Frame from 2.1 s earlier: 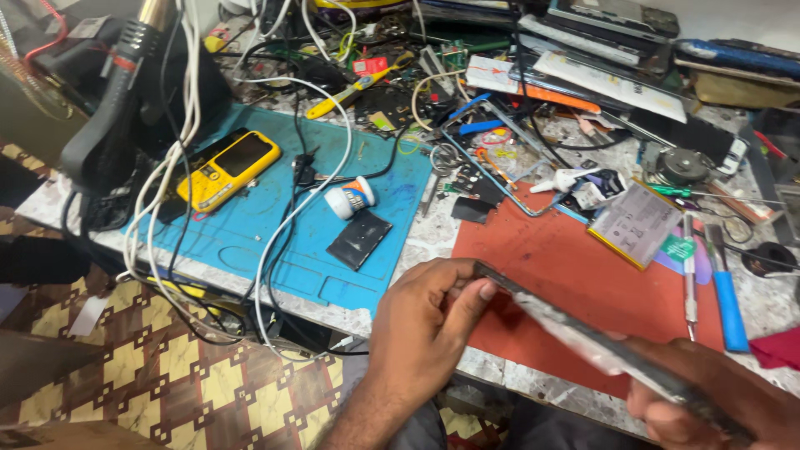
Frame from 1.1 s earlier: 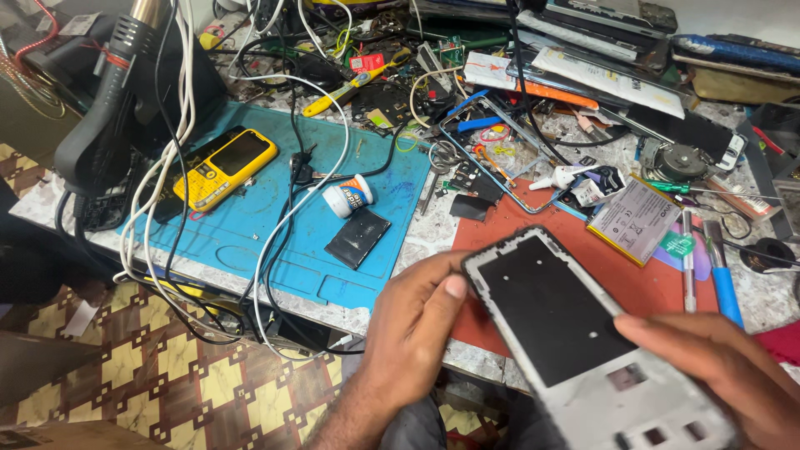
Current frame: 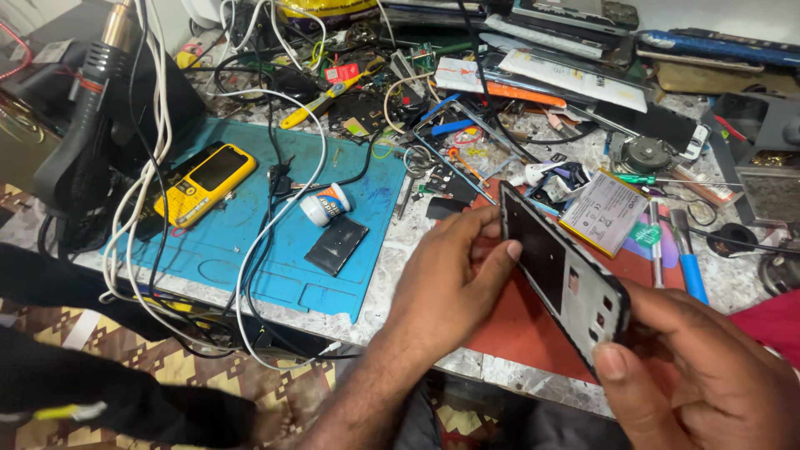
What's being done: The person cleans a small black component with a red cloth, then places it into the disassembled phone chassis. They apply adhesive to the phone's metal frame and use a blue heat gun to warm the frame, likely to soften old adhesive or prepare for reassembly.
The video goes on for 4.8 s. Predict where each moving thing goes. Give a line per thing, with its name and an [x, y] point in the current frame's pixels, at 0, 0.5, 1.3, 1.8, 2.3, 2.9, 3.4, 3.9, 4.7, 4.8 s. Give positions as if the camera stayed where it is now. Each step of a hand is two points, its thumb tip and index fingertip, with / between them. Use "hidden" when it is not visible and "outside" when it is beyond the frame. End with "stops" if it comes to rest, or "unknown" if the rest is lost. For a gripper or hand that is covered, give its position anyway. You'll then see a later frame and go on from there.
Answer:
phone chassis with black panel: [560, 278] [577, 296] [573, 296] [573, 299] [582, 294] [594, 258] [565, 301] [557, 301] [569, 311] [562, 316]
left hand: [515, 252]/[502, 219] [529, 266]/[520, 229] [527, 267]/[526, 232] [528, 267]/[527, 235] [527, 268]/[521, 235] [468, 224]/[488, 218] [468, 234]/[489, 225] [471, 234]/[489, 221] [475, 233]/[492, 215] [477, 233]/[492, 215]
right hand: [604, 351]/[613, 294] [620, 363]/[626, 296] [611, 362]/[620, 301] [612, 366]/[618, 302] [638, 347]/[684, 266] [693, 297]/[724, 285] [635, 360]/[668, 350] [609, 370]/[655, 360] [612, 381]/[665, 367] [603, 392]/[659, 372]

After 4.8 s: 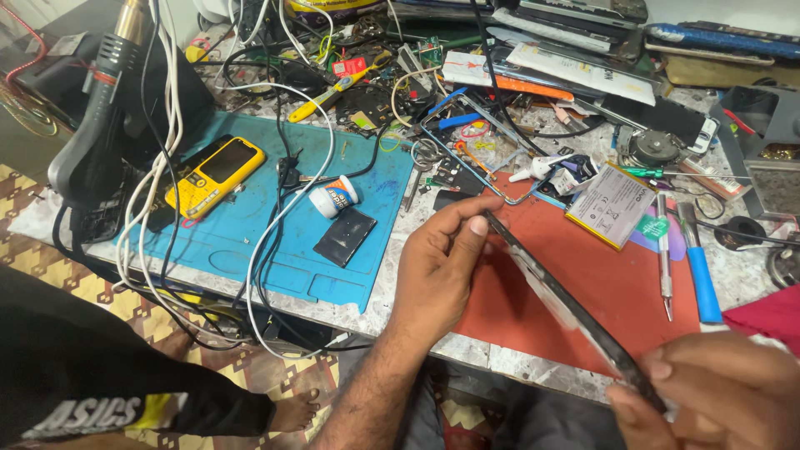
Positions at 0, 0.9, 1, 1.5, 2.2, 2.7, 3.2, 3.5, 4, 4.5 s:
phone chassis with black panel: [569, 306] [568, 335] [568, 335] [561, 336] [568, 315] [597, 307] [594, 285] [589, 266] [617, 279] [611, 290]
left hand: [484, 224]/[500, 207] [493, 230]/[502, 242] [493, 229]/[503, 242] [494, 232]/[505, 243] [486, 230]/[509, 220] [490, 232]/[509, 219] [502, 240]/[498, 210] [499, 240]/[487, 206] [534, 271]/[512, 223] [552, 294]/[505, 262]
right hand: [608, 381]/[664, 361] [639, 428]/[660, 379] [638, 427]/[660, 375] [604, 427]/[651, 376] [603, 406]/[644, 367] [654, 380]/[661, 377] [671, 375]/[725, 337] [688, 354]/[710, 308] [766, 338]/[752, 295] [758, 365]/[744, 316]

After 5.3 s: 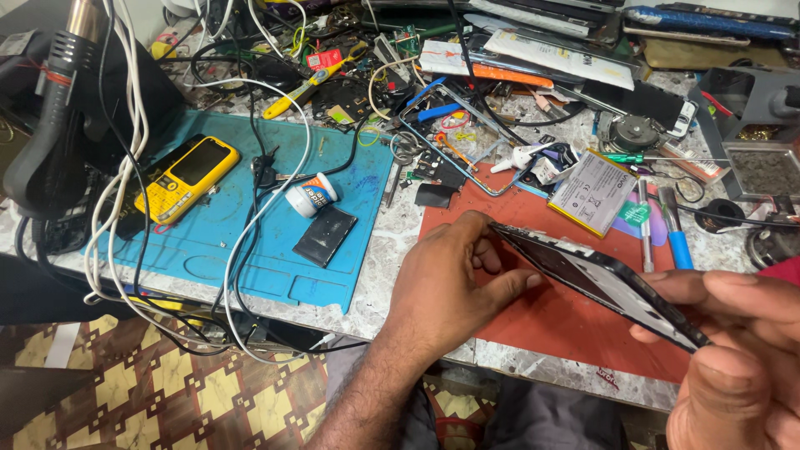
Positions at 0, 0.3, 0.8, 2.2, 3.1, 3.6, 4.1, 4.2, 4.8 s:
phone chassis with black panel: [594, 283] [600, 280] [610, 251] [580, 252] [572, 263] [566, 282] [556, 296] [551, 296] [532, 297]
left hand: [535, 285]/[489, 262] [529, 275]/[493, 252] [483, 231]/[488, 217] [472, 227]/[479, 198] [469, 224]/[470, 197] [470, 222]/[475, 214] [495, 225]/[482, 201] [491, 222]/[478, 194] [440, 212]/[443, 183]
right hand: [731, 369]/[723, 304] [755, 358]/[738, 294] [763, 273]/[772, 230] [692, 262]/[702, 229] [671, 285]/[687, 236] [629, 370]/[665, 282] [580, 396]/[636, 325] [572, 400]/[633, 331] [561, 207]/[600, 146]

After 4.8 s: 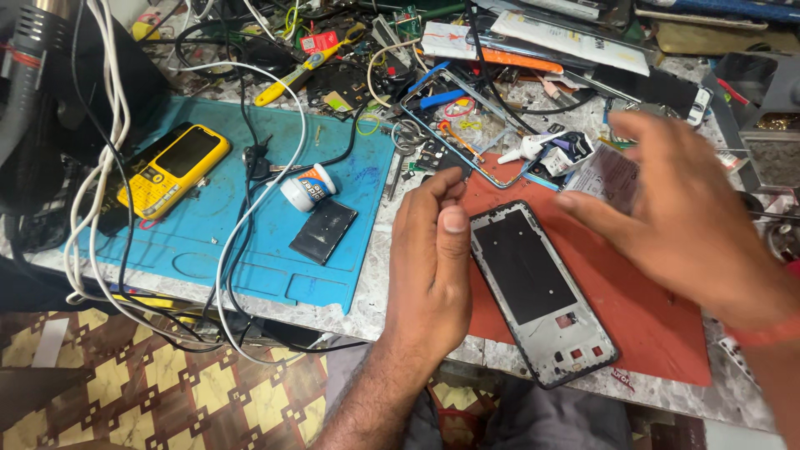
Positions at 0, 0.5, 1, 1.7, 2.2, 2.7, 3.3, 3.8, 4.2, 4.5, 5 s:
crumpled white glue tube: [554, 149] [546, 149] [623, 134] [728, 83] [620, 155] [593, 168] [586, 163] [613, 159] [624, 137] [665, 108] [679, 104]
small white glue cap: [509, 156] [492, 166] [582, 174] [654, 120] [629, 205] [582, 223] [587, 227] [590, 202] [604, 138] [613, 101] [622, 90]
hollow light-blue phone rim: [468, 126] [466, 125] [601, 245] [553, 208] [581, 150] [576, 214] [576, 214] [576, 214] [576, 214] [572, 190] [564, 148]
left hand: [454, 208]/[454, 176] [482, 210]/[469, 180] [520, 241]/[522, 199] [494, 203]/[486, 194] [599, 132]/[569, 116] [581, 142]/[582, 138] [596, 137]/[586, 136] [604, 159]/[602, 129] [594, 153]/[599, 70] [534, 162]/[517, 136] [529, 139]/[511, 146]
right hand: [578, 201]/[621, 136] [550, 169]/[574, 128] [635, 120]/[646, 96] [733, 82]/[762, 55] [629, 121]/[648, 97] [607, 139]/[618, 121] [606, 163]/[614, 133] [605, 175]/[617, 129] [604, 154]/[597, 129] [647, 117]/[673, 100] [653, 111]/[657, 78]

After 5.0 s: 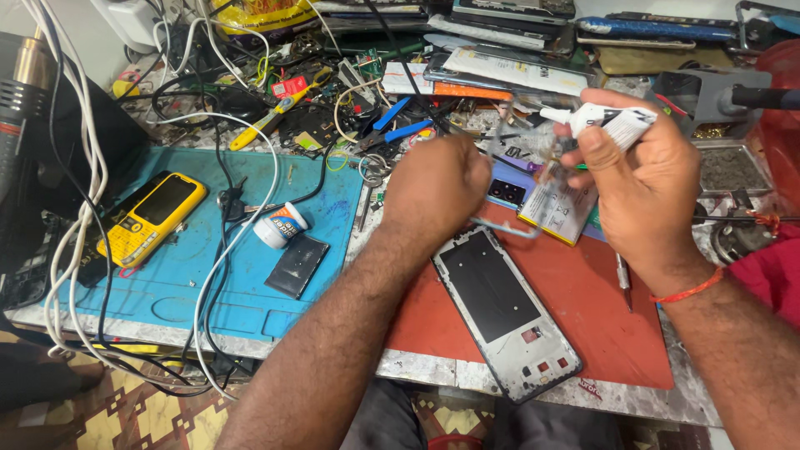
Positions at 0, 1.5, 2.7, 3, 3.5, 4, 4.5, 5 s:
phone chassis with black panel: [505, 312] [560, 288] [523, 284] stops
crumpled white glue tube: [606, 124] [610, 128] [554, 267] [544, 299] [564, 296] [570, 310] [630, 280] [631, 277]
small white glue cap: [554, 115] [550, 133] [511, 279] [501, 317] [509, 302] [508, 305] [423, 243] [433, 260]
left hand: [485, 163]/[470, 169] [532, 342]/[479, 228] [522, 330]/[487, 293] [497, 326]/[488, 321] [507, 314]/[493, 316] [509, 315]/[511, 303] [424, 252]/[421, 243] [421, 262]/[426, 242]
right hand: [586, 132]/[587, 102] [606, 133]/[580, 124] [551, 272]/[544, 252] [546, 318]/[528, 308] [561, 318]/[545, 292] [564, 331]/[555, 290] [608, 299]/[605, 296] [613, 294]/[611, 289]

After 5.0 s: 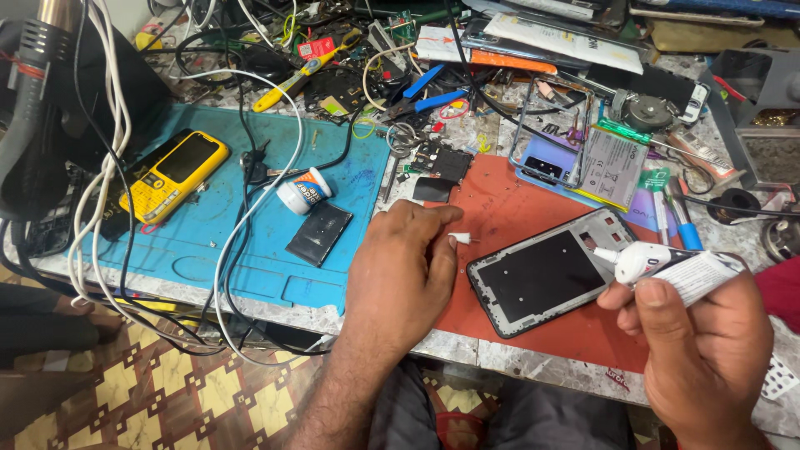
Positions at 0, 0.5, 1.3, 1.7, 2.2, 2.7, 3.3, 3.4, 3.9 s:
crumpled white glue tube: [672, 269] [665, 264] [568, 257] [561, 256] [553, 258] [524, 261] [502, 259] [508, 265] [512, 264]
small white glue cap: [460, 238] [459, 238] [473, 251] [472, 251] [470, 251] [473, 270] [452, 253] [455, 256] [462, 266]
left hand: [448, 239]/[454, 218] [458, 250]/[462, 225] [478, 266]/[480, 241] [481, 266]/[480, 241] [477, 266]/[479, 246] [482, 283]/[480, 264] [469, 268]/[467, 253] [472, 274]/[470, 258] [473, 278]/[471, 265]
right hand: [651, 285]/[648, 280] [645, 283]/[643, 276] [558, 275]/[551, 259] [551, 273]/[545, 257] [543, 278]/[535, 247] [519, 276]/[533, 235] [519, 301]/[519, 253] [521, 303]/[523, 254] [537, 286]/[533, 257]

